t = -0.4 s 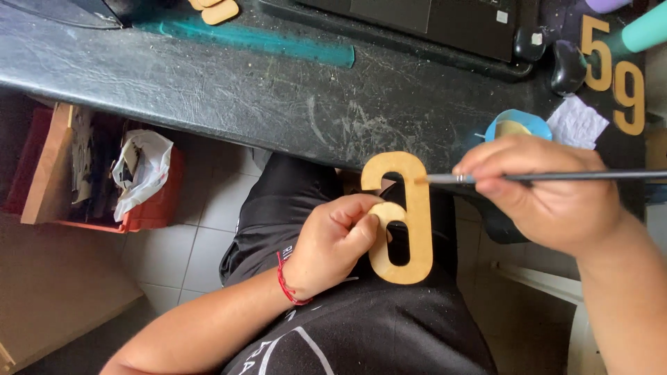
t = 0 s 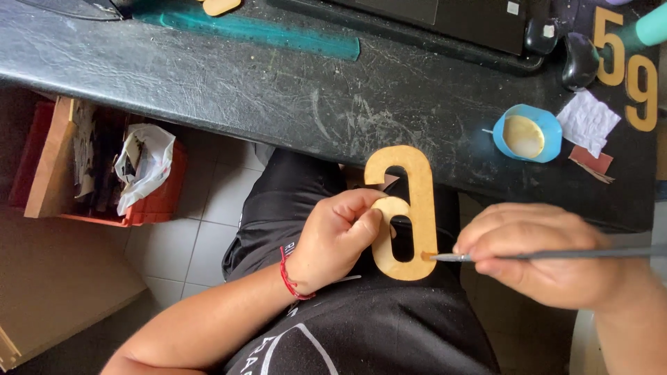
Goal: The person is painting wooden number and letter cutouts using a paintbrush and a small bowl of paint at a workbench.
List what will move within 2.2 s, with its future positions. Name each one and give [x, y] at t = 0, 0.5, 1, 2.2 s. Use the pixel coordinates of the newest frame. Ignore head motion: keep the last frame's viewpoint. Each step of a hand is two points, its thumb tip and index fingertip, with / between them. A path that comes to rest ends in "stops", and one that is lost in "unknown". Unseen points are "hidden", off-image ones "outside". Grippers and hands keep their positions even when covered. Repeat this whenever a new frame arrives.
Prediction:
wooden number 6 cutout: [403, 211] [403, 213] [400, 199] [397, 181]
thin black-handled paintbrush: [547, 254] [542, 241] [544, 278] [458, 312]
left hand: [378, 211]/[396, 216] [377, 213]/[398, 215] [377, 202]/[392, 205] [375, 191]/[386, 190]
right hand: [480, 263]/[471, 254] [469, 250]/[464, 240] [477, 280]/[473, 268] [426, 287]/[435, 279]

